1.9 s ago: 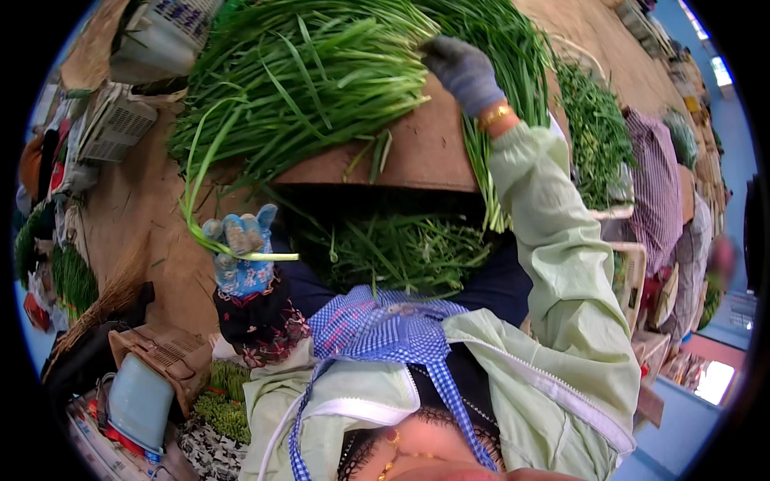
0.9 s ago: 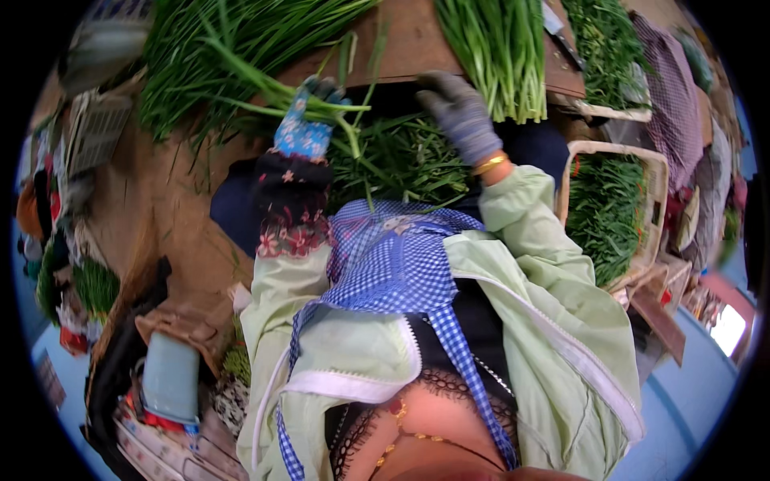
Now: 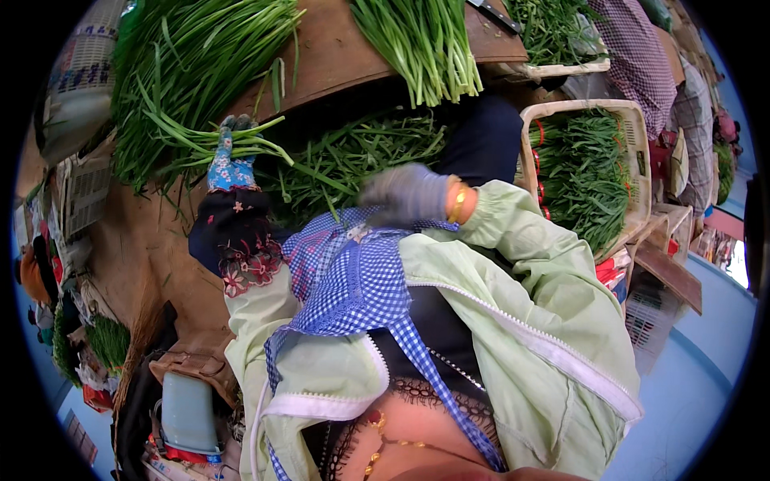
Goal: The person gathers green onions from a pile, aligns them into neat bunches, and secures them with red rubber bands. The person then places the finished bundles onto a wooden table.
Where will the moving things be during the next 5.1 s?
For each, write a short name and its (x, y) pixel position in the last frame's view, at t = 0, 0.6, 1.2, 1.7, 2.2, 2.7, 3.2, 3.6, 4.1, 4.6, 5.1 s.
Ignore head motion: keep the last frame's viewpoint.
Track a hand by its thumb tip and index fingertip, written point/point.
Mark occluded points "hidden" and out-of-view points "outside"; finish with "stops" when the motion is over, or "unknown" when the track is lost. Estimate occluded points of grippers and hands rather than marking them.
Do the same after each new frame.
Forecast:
small bunch of green onions: (217, 139) (246, 117) (300, 88) (379, 33) (382, 36) (390, 33) (362, 66) (351, 78) (315, 77) (353, 99) (364, 84)
left hand: (228, 132)/(233, 118) (276, 110)/(285, 98) (339, 93)/(349, 85) (413, 51)/(426, 47) (405, 59)/(422, 52) (412, 65)/(421, 49) (367, 64)/(373, 47) (365, 74)/(374, 60) (324, 73)/(330, 55) (370, 99)/(378, 81) (383, 85)/(389, 72)
right hand: (374, 203)/(366, 191) (448, 65)/(444, 64) (526, 28)/(533, 18) (458, 96)/(460, 87) (459, 97)/(457, 92) (481, 88)/(486, 72) (447, 76)/(452, 63) (404, 119)/(409, 99) (444, 160)/(441, 134) (421, 129)/(420, 114) (432, 134)/(432, 96)

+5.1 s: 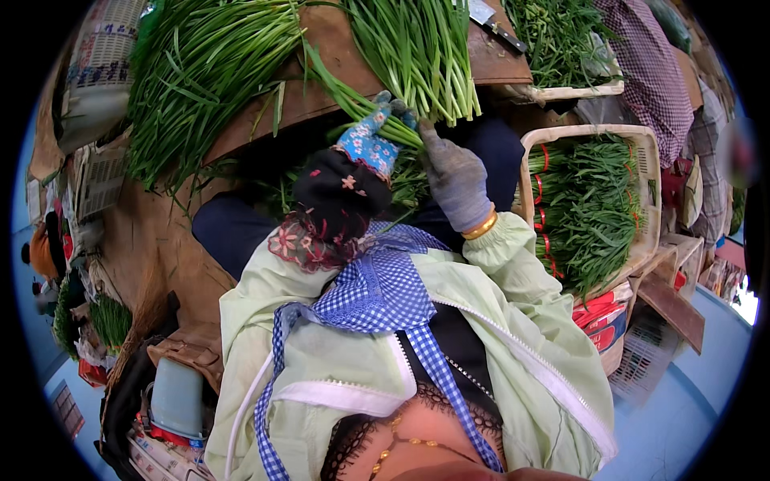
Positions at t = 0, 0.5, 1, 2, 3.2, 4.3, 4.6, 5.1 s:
small bunch of green onions: (361, 108) (414, 41) hidden hidden hidden hidden hidden hidden
thick bunch of green onions: hidden hidden hidden (223, 102) (190, 149) (221, 43) (231, 50) (176, 175)
left hand: (379, 110)/(387, 96) outside (451, 70)/(446, 35) (276, 100)/(292, 89) (242, 174)/(251, 158) (223, 65)/(218, 57) (219, 62)/(223, 56) (123, 169)/(130, 153)
right hand: (426, 160)/(427, 122) (440, 104)/(453, 85) (452, 95)/(462, 82) (296, 43)/(278, 32) (261, 121)/(258, 109) (241, 80)/(232, 6) (261, 56)/(262, 6) (258, 140)/(256, 131)

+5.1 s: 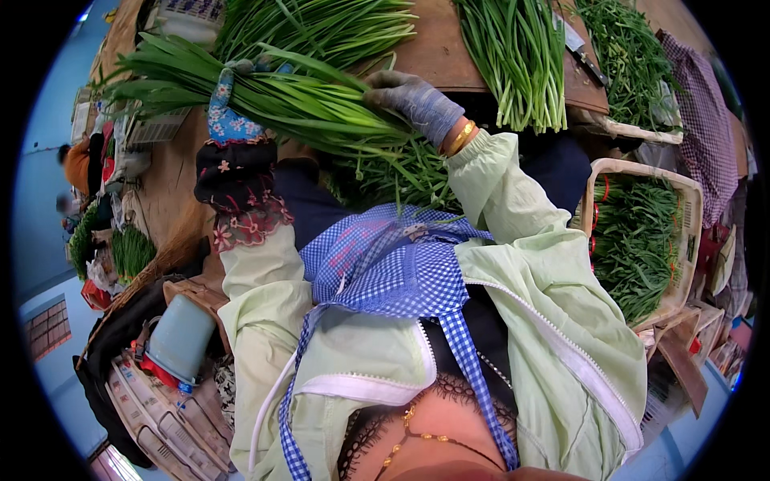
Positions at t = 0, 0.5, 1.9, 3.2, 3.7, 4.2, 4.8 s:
thick bunch of green onions: (277, 99) (267, 138) (264, 131) (278, 132) (279, 131) (292, 126) (283, 135)
left hand: (222, 74)/(232, 64) (204, 115)/(214, 108) (205, 115)/(214, 108) (221, 121)/(231, 112) (232, 123)/(240, 118) (243, 121)/(253, 119) (243, 124)/(252, 122)
right hand: (370, 91)/(366, 85) (461, 89)/(448, 85) (391, 147)/(390, 137) (379, 102)/(383, 95) (360, 104)/(361, 95) (401, 105)/(401, 94) (373, 117)/(381, 106)

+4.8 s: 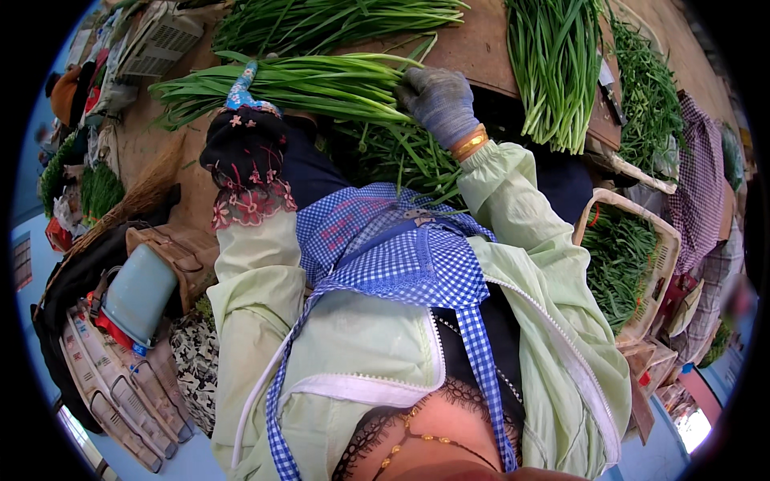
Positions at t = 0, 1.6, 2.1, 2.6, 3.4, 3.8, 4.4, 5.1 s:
thick bunch of green onions: (295, 87) (297, 87) (294, 90) (277, 94) (298, 94) (282, 98) (295, 106) (266, 113)
right hand: (400, 91)/(410, 82) (423, 77)/(403, 72) (439, 88)/(456, 62) (381, 94)/(379, 82) (399, 101)/(401, 79) (461, 105)/(461, 96) (380, 117)/(372, 108) (466, 127)/(467, 121)

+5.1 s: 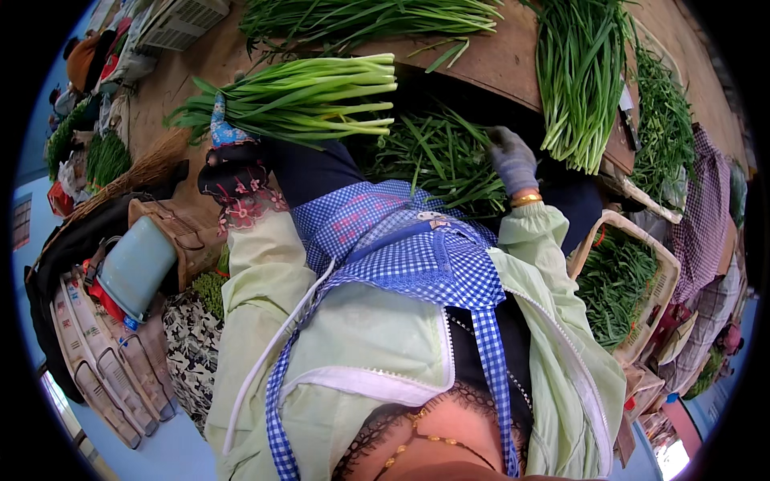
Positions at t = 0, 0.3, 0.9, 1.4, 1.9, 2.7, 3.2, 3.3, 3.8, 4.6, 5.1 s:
thick bunch of green onions: (289, 96) (318, 108) (293, 100) (327, 98) (327, 94) (287, 88) (275, 78) (287, 73) (285, 76) (290, 88) (298, 69)
left hand: (226, 91)/(235, 78) (248, 81)/(261, 70) (228, 90)/(240, 77) (248, 76)/(262, 64) (251, 78)/(266, 63) (225, 93)/(240, 77) (205, 99)/(220, 78) (212, 91)/(228, 70) (218, 85)/(231, 67) (235, 92)/(251, 81) (227, 91)/(240, 73)
right hand: (488, 135)/(489, 128) (413, 135)/(395, 110) (473, 142)/(478, 139) (409, 127)/(393, 101) (408, 116)/(399, 107) (486, 138)/(486, 132) (442, 112)/(447, 95) (407, 91)/(409, 72) (436, 81)/(433, 79) (456, 85)/(453, 79) (383, 78)/(373, 88)

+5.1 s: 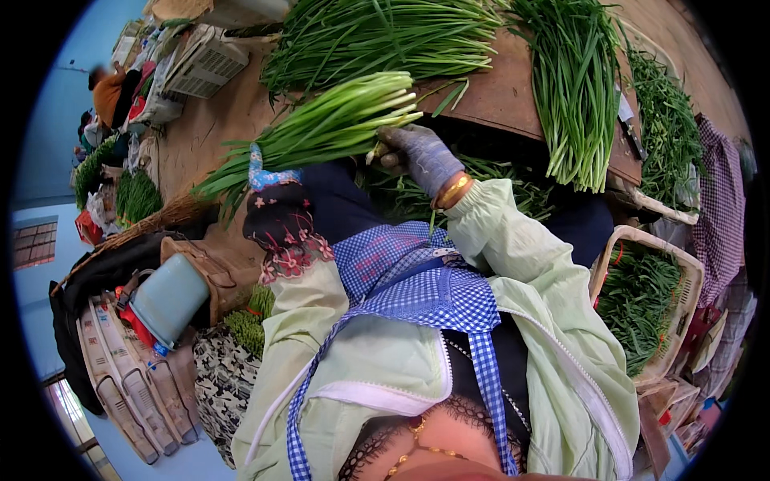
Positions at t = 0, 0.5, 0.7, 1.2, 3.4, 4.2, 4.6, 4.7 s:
thick bunch of green onions: (315, 126) (310, 129) (310, 128) (330, 129) (289, 146) (315, 142) (324, 101) (343, 90)
left hand: (253, 147)/(263, 129) (246, 153)/(259, 135) (247, 154)/(263, 135) (263, 151)/(279, 136) (232, 143)/(241, 132) (273, 118)/(288, 109) (291, 118)/(305, 108) (325, 128)/(345, 118)
right hand: (389, 131)/(382, 140) (484, 185)/(483, 186) (477, 157)/(478, 142) (405, 99)/(398, 82) (466, 143)/(464, 136) (384, 210)/(369, 177) (432, 107)/(426, 88) (436, 90)/(435, 71)

